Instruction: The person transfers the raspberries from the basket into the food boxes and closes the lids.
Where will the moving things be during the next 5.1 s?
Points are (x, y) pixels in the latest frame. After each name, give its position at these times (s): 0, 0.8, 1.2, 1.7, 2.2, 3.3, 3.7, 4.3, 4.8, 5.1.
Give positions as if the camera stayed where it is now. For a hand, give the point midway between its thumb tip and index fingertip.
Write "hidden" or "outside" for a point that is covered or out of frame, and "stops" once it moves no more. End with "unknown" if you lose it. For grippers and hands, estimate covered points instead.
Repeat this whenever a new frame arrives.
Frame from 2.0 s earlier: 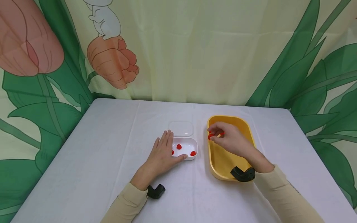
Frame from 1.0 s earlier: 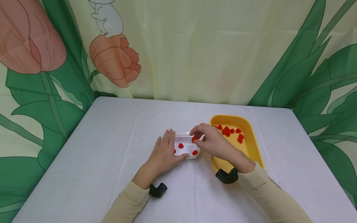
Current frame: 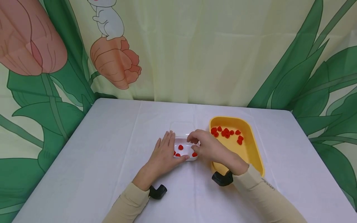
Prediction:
right hand: (191, 146) (204, 134) (214, 132) (222, 132) (233, 134) (235, 142) (234, 139) (234, 139) (232, 139) (232, 143)

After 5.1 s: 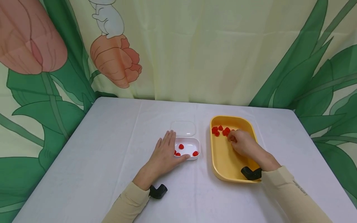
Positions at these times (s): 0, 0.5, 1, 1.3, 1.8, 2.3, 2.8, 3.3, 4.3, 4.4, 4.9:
red raspberry: hidden (232, 141) hidden hidden hidden (221, 137) (215, 135) (208, 132) (194, 139) (193, 140) (191, 144)
right hand: (233, 142) (233, 145) (231, 144) (230, 142) (226, 139) (220, 138) (214, 136) (206, 134) (192, 142) (192, 142) (189, 147)

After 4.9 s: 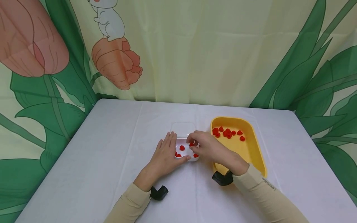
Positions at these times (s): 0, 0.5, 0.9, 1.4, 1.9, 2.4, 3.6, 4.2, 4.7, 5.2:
red raspberry: (191, 145) (192, 156) stops
right hand: (190, 148) (190, 148) (193, 143) (203, 134) (215, 132) (223, 133) (231, 138) stops

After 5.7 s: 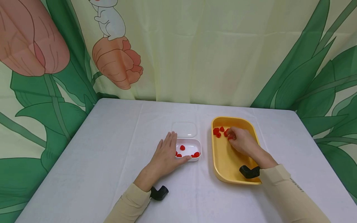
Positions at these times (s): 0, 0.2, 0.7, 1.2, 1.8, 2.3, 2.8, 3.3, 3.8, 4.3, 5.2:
red raspberry: (230, 136) (230, 136) (228, 133) (224, 133) (220, 133) (215, 133) (207, 133) (199, 135) (196, 137) (192, 140) (187, 150)
right hand: (231, 138) (231, 137) (229, 135) (225, 134) (220, 134) (216, 134) (208, 134) (200, 136) (195, 139) (191, 142) (188, 148)

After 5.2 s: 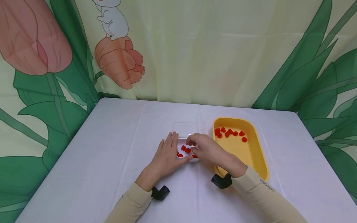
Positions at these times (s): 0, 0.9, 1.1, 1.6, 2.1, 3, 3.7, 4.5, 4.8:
right hand: (190, 149) (202, 136) (206, 134) (216, 132) (230, 128) (242, 128) (234, 137) stops

